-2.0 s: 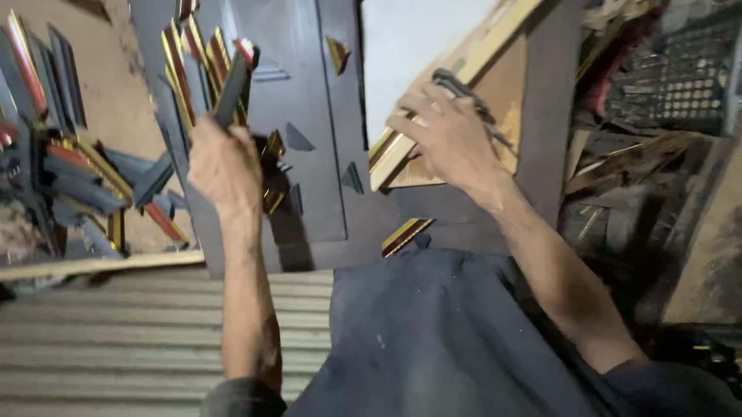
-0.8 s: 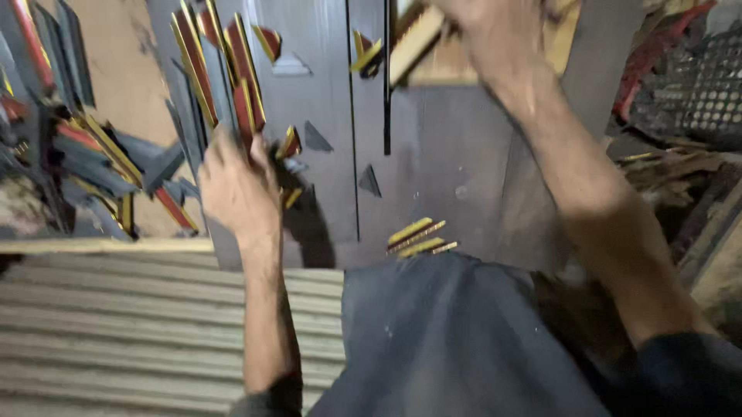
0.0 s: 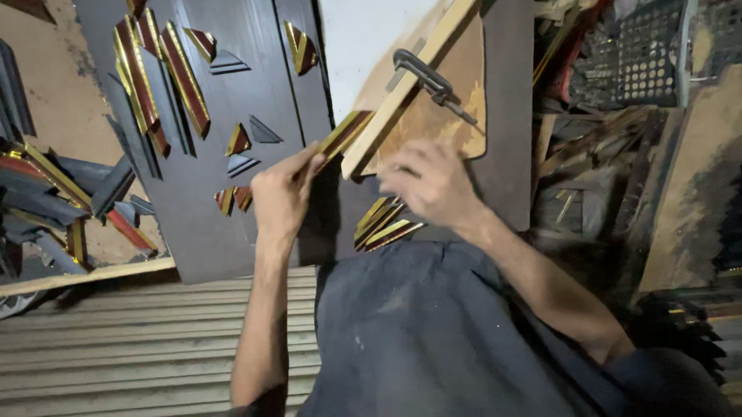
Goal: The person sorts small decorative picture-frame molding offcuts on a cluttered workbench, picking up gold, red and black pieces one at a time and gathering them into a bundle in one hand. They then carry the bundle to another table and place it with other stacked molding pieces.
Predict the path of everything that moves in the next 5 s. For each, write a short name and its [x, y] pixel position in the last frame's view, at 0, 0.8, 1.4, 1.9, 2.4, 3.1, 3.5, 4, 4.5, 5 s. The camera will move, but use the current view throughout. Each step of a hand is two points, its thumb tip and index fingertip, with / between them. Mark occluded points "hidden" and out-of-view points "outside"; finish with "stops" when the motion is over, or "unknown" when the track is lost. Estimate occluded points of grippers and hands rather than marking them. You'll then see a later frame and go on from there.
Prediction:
red and gold molding piece: [341, 137] [352, 127] [365, 221] [365, 221] [365, 221] hidden hidden hidden hidden hidden
gray-backed red and gold molding piece: hidden hidden hidden [363, 132] [364, 165] [366, 212] stops
black-backed gold molding piece: hidden hidden hidden hidden hidden [144, 99] [110, 58] [251, 45] [240, 115] [343, 148]
left hand: [324, 157]/[314, 144] [193, 127]/[177, 129] [272, 163]/[237, 152] [341, 158]/[335, 151] [153, 119]/[125, 121] [178, 119]/[136, 108] [116, 96]/[111, 88] [236, 66]/[233, 56] [233, 100]/[242, 93] [331, 163]/[325, 150]
right hand: [383, 190]/[385, 178] [382, 114]/[352, 97] [387, 195]/[380, 176] [402, 158]/[394, 144] unknown

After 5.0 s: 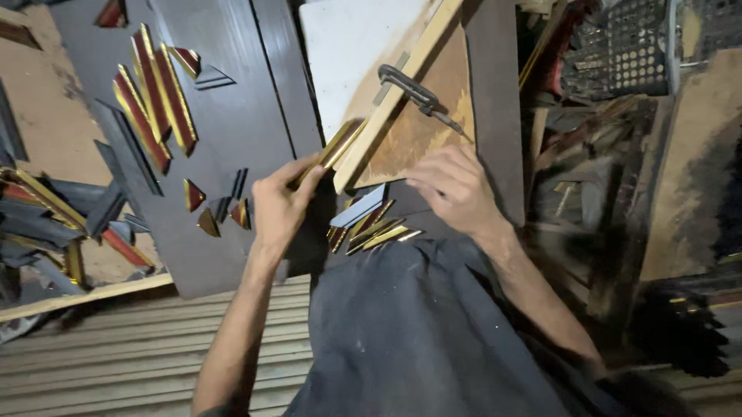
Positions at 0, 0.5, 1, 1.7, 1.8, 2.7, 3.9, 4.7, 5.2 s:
wooden miter sled with clamped fence: [390, 87] [378, 24] [390, 81] [391, 81] [389, 83] [388, 78] [383, 17] [389, 82] [377, 13]
black-backed gold molding piece: [330, 151] [319, 82] [344, 147] hidden hidden hidden hidden hidden hidden
red and gold molding piece: [151, 79] [151, 79] [149, 77] [187, 91] [294, 130] [340, 137] hidden hidden hidden
red and gold molding piece: [140, 116] [140, 116] [140, 116] [140, 116] [140, 116] [150, 114] [312, 53] [352, 208] hidden
red and gold molding piece: [175, 102] [175, 102] [175, 102] [175, 102] [175, 102] [175, 102] [175, 102] [332, 149] [313, 47]
left hand: [319, 166]/[313, 154] [248, 141]/[238, 129] [182, 116]/[151, 112] [191, 136]/[172, 121] [272, 158]/[262, 141] [168, 146]/[142, 142] [224, 128]/[218, 127] [317, 171]/[308, 157] [220, 150]/[210, 155]
right hand: [411, 180]/[408, 172] [360, 59]/[340, 56] [376, 141]/[358, 126] [394, 191]/[396, 179] [396, 193]/[395, 182] [361, 120]/[337, 102] [354, 55]/[344, 34] [368, 209]/[365, 194] [359, 39]/[343, 30]

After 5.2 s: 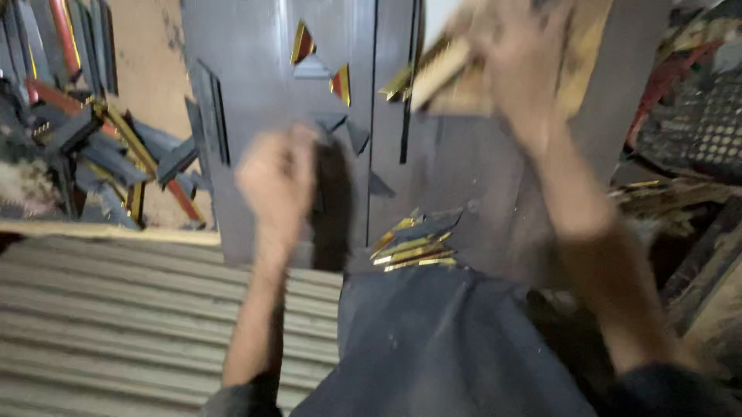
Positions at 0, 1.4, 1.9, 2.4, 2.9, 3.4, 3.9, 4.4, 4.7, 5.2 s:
wooden miter sled with clamped fence: [504, 41] [504, 33] [493, 122] [492, 132] [491, 130] [487, 131] [494, 113] [489, 115] [491, 116] [499, 78]
red and gold molding piece: [427, 58] [410, 237] hidden hidden hidden hidden hidden hidden hidden hidden
dark gray molding piece: [213, 114] [421, 50] [424, 175] [417, 223] hidden hidden hidden hidden hidden hidden
gray-backed red and gold molding piece: [196, 130] [196, 130] [199, 118] [294, 139] [411, 214] [425, 170] [423, 151] [406, 226] hidden hidden
black-backed red and gold molding piece: hidden hidden hidden hidden [295, 165] [295, 165] [289, 147] [388, 170] [423, 161] [434, 131]
left hand: [308, 139]/[296, 140] [268, 139]/[257, 148] [211, 133]/[189, 135] [303, 160]/[299, 152] [401, 220]/[400, 203] [401, 190]/[398, 179] [280, 171]/[269, 169] [372, 182]/[366, 166] [415, 171]/[407, 168] [178, 136]/[132, 120]
right hand: [475, 60]/[461, 46] [477, 58]/[460, 45] [453, 176]/[441, 159] [426, 245]/[430, 220] [424, 204]/[429, 192] [450, 176]/[436, 158] [450, 141]/[431, 118] [429, 228]/[430, 220] [456, 171]/[443, 153] [471, 120]/[454, 107]

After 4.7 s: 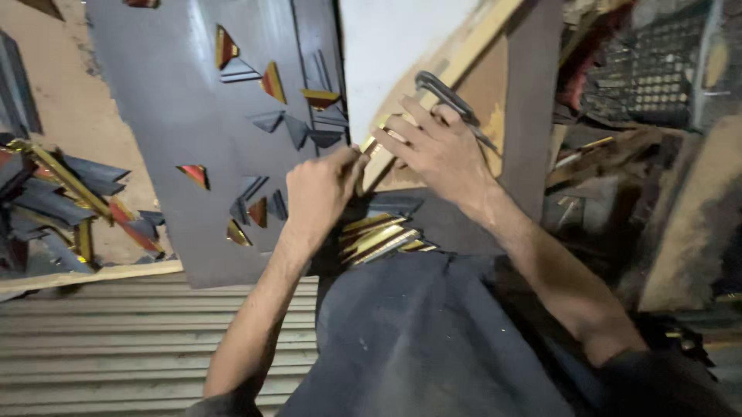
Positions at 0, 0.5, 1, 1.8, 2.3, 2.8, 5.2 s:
wooden miter sled with clamped fence: [425, 90] [427, 53] [446, 68] [456, 78] [433, 82] [434, 92] [434, 92]
black-backed red and gold molding piece: [369, 145] [375, 114] [398, 125] [409, 134] [379, 134] hidden hidden
left hand: [364, 157]/[357, 157] [113, 162]/[58, 154] [61, 149]/[41, 155] [64, 66]/outside [180, 80]/[92, 28] [159, 129]/[108, 79] unknown
right hand: [403, 150]/[387, 135] [409, 99]/[389, 88] [443, 129]/[408, 108] [450, 141]/[419, 119] [417, 133]/[393, 111] [368, 181]/[369, 186] unknown

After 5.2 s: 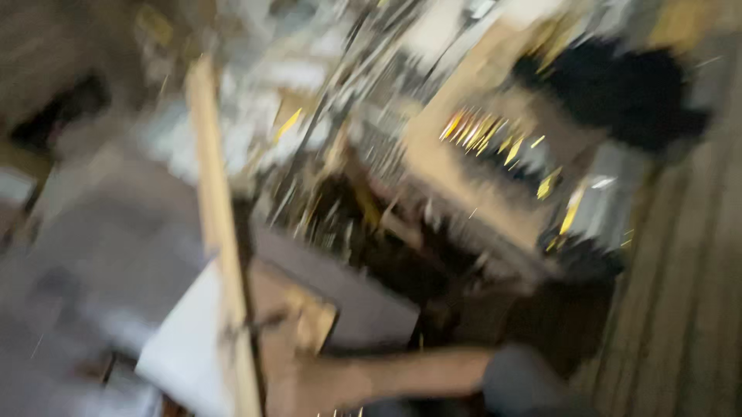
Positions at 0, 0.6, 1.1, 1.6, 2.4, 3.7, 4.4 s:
wooden miter sled with clamped fence: [238, 336] [238, 336] [238, 336] [238, 336] [178, 312] [230, 327] [231, 322]
gold-edged molding piece: hidden hidden hidden outside [173, 369] hidden hidden
red and gold molding piece: hidden hidden hidden outside outside [239, 377] [237, 382]

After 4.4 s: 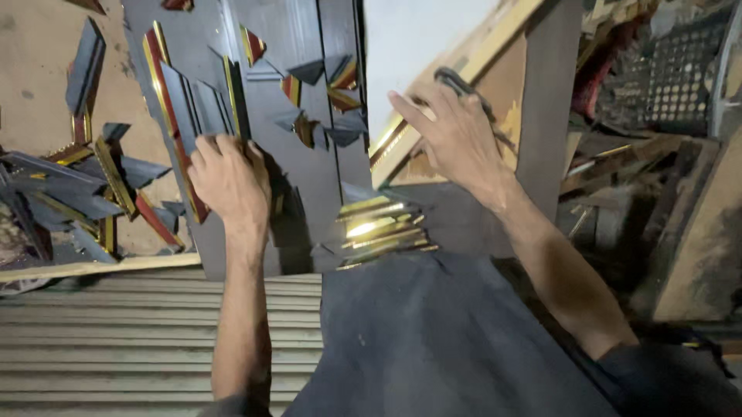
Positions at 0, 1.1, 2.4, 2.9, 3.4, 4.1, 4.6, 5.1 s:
wooden miter sled with clamped fence: [446, 87] [445, 89] [441, 88] [445, 85] [447, 85] [445, 87] [448, 26] [449, 86]
red and gold molding piece: [391, 137] [372, 201] hidden hidden hidden hidden hidden hidden
black-backed gold molding piece: [235, 102] hidden [346, 164] [387, 136] [387, 135] [397, 209] hidden hidden
gray-backed gold molding piece: hidden hidden [194, 120] [194, 120] [204, 112] [372, 145] [369, 63] [393, 157]
left hand: [249, 142]/[229, 143] [200, 27]/[193, 45] [330, 183]/[324, 171] [365, 158]/[362, 151] [233, 145]/[209, 136] [357, 163]/[351, 149] [304, 125]/[297, 124] [153, 98]/[136, 99]
right hand: [421, 124]/[393, 105] [419, 205]/[418, 198] [420, 77]/[446, 53] [413, 130]/[397, 114] [414, 127]/[394, 107] [423, 175]/[426, 145] [423, 59]/[402, 51] [412, 147]/[405, 134]

